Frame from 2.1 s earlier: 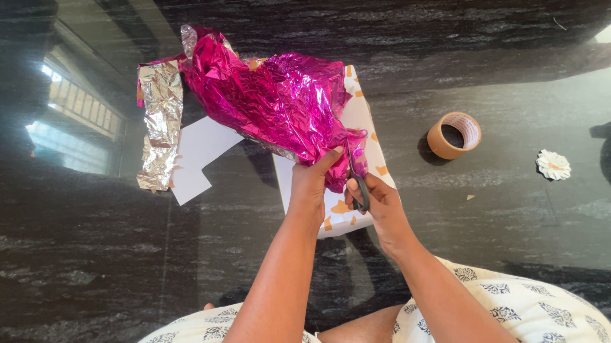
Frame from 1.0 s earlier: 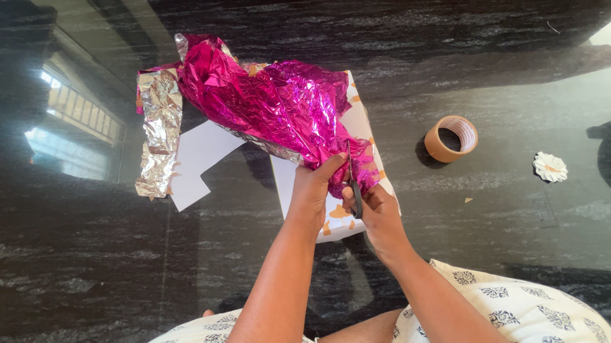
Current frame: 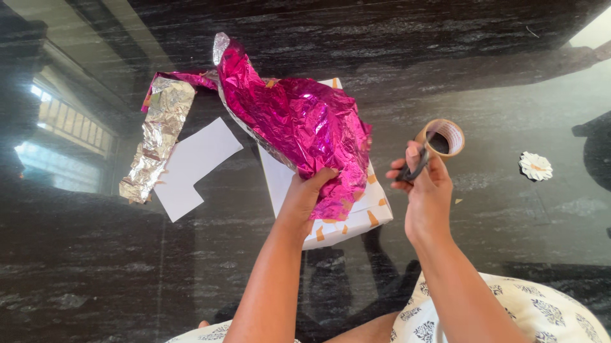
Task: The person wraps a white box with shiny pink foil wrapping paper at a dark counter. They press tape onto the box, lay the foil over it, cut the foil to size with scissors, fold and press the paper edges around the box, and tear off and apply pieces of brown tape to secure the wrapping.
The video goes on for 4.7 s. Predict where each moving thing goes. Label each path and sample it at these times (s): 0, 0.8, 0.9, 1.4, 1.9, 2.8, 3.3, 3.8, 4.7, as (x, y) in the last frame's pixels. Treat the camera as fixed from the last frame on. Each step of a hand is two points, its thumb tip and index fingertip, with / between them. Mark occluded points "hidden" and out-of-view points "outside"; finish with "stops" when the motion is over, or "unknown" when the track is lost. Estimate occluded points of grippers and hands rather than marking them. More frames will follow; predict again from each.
shiny pink foil wrapping sheet: (296, 124) (298, 123) (298, 123) (297, 121) (295, 120) (267, 116) (270, 113) (272, 114) (269, 118)
black-handled scissors: (416, 164) (352, 208) (355, 205) (367, 199) (369, 198) (391, 194) (346, 214) (341, 205) (342, 207)
left hand: (334, 171)/(332, 157) (338, 168)/(339, 163) (340, 169)/(341, 165) (345, 170)/(346, 164) (342, 164)/(345, 155) (300, 154)/(299, 146) (314, 153)/(320, 149) (305, 154)/(305, 148) (317, 159)/(314, 150)
right hand: (414, 152)/(408, 147) (351, 200)/(342, 214) (355, 197)/(345, 214) (366, 189)/(354, 209) (365, 189)/(357, 203) (398, 210)/(410, 190) (340, 216)/(352, 201) (345, 219)/(346, 196) (358, 189)/(362, 157)

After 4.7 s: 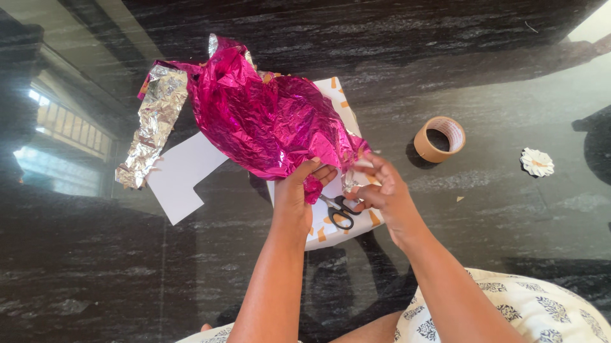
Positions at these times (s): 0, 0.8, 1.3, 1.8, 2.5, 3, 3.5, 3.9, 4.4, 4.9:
shiny pink foil wrapping sheet: (267, 119) (269, 119) (264, 118) (269, 117) (309, 123) (310, 119) (314, 112) (313, 112) (314, 110) (316, 115)
small pink foil scrap: (356, 178) (362, 181) (387, 174) (386, 169) (392, 166) (399, 184) (420, 184) (418, 186) (420, 184) (410, 179)
left hand: (316, 160)/(313, 151) (314, 159)/(309, 149) (304, 157)/(301, 147) (318, 155)/(325, 143) (340, 164)/(337, 157) (332, 157)/(335, 155) (346, 170)/(344, 162) (349, 170)/(350, 167) (356, 172)/(355, 173) (353, 171)/(356, 170)
right hand: (358, 189)/(361, 157) (366, 182)/(367, 177) (397, 177)/(397, 168) (378, 169)/(379, 167) (368, 169)/(364, 179) (377, 169)/(381, 164) (366, 175)/(368, 168) (363, 177)/(364, 169) (368, 175)/(371, 173) (378, 168)/(372, 169)

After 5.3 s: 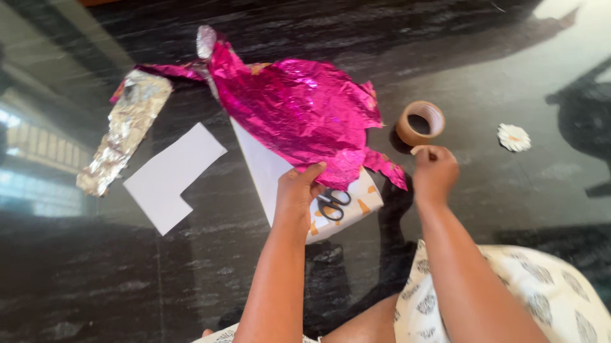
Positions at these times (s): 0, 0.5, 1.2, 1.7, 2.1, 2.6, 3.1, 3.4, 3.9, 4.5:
shiny pink foil wrapping sheet: (291, 112) (286, 117) (281, 115) (281, 118) (289, 119) (289, 118) (291, 119) (285, 119) (279, 123) (241, 124)
black-handled scissors: (330, 202) (330, 202) (323, 208) (389, 177) (362, 192) (374, 172) (368, 191) (385, 174) (377, 168) (353, 169)
small pink foil scrap: (386, 169) (375, 178) (383, 167) stops
left hand: (321, 162)/(320, 161) (313, 171)/(312, 167) (302, 171)/(299, 166) (302, 172)/(300, 169) (324, 175)/(320, 172) (333, 174)/(331, 171) (341, 175)/(333, 168) (342, 175)/(340, 166) (303, 159)/(316, 156) (264, 144)/(257, 137)
right hand: (423, 149)/(419, 148) (386, 196)/(387, 193) (325, 215)/(328, 198) (390, 183)/(391, 172) (367, 181)/(357, 182) (370, 168)/(377, 166) (360, 187)/(368, 186) (364, 176)/(383, 163) (355, 171)/(373, 155) (344, 170)/(343, 155)

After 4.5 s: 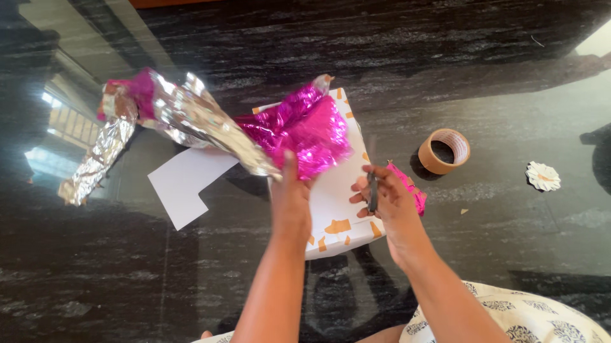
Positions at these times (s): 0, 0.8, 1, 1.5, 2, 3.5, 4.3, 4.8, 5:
black-handled scissors: (372, 186) (337, 209) (336, 205) (337, 203) (339, 201) (336, 198) (336, 195) (339, 198) (339, 199)
left hand: (284, 154)/(277, 145) (316, 166)/(302, 151) (317, 166)/(304, 152) (313, 167)/(321, 164) (314, 171)/(322, 169) (322, 174)/(323, 170) (322, 176)/(320, 170) (324, 181)/(323, 173) (325, 182)/(325, 174)
right hand: (364, 188)/(363, 171) (330, 204)/(320, 210) (331, 201)/(320, 206) (329, 207)/(323, 199) (333, 204)/(324, 196) (334, 192)/(330, 207) stops

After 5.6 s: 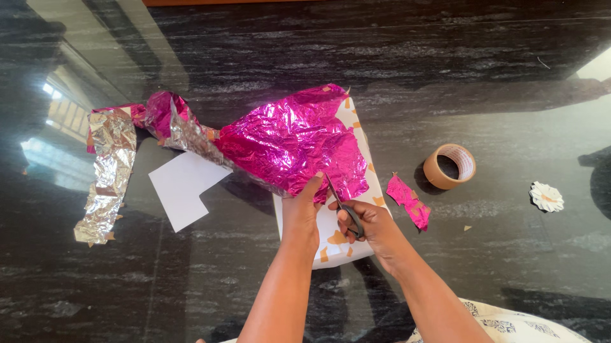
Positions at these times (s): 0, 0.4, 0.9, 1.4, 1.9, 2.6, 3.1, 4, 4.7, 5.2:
black-handled scissors: (345, 211) (344, 211) (343, 210) (345, 210) (349, 207) (353, 205) (349, 208) (342, 211) (333, 219) (333, 218)
left hand: (320, 175)/(308, 164) (320, 175)/(312, 165) (324, 178)/(319, 167) (330, 179)/(325, 170) (335, 184)/(327, 172) (337, 185)/(335, 178) (313, 177)/(302, 161) (308, 185)/(299, 168) (308, 168)/(296, 164) (316, 169)/(297, 156)
right hand: (340, 210)/(330, 211) (340, 210)/(334, 216) (341, 209)/(339, 219) (342, 206)/(342, 222) (346, 205)/(347, 222) (349, 204)/(345, 210) (342, 210)/(334, 208) (340, 220)/(337, 219) (329, 224)/(321, 216) (329, 220)/(325, 227)

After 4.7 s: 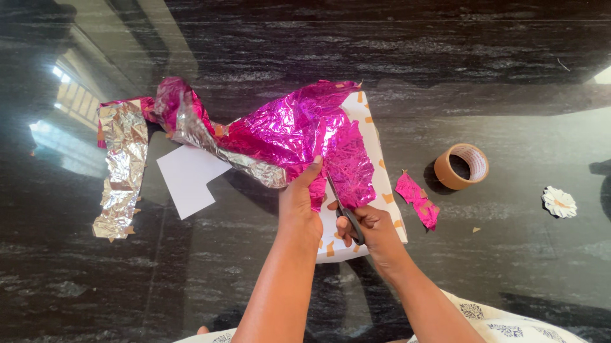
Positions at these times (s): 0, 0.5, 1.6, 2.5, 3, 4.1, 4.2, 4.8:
shiny pink foil wrapping sheet: (279, 135) (282, 132) (279, 132) (281, 132) (278, 132) (297, 131) (301, 131) (309, 135)
black-handled scissors: (345, 213) (344, 213) (345, 211) (346, 211) (348, 211) (369, 222) stops
left hand: (321, 160)/(308, 155) (329, 162)/(309, 148) (314, 154)/(307, 154) (324, 159)/(305, 145) (322, 157)/(303, 145) (339, 168)/(324, 142) (344, 169)/(330, 142) (346, 166)/(335, 144)
right hand: (340, 218)/(331, 209) (340, 215)/(335, 221) (336, 215)/(330, 210) (339, 214)/(331, 207) (340, 213)/(333, 198) (385, 178)/(380, 171) (382, 177)/(376, 167) (380, 183)/(386, 168)

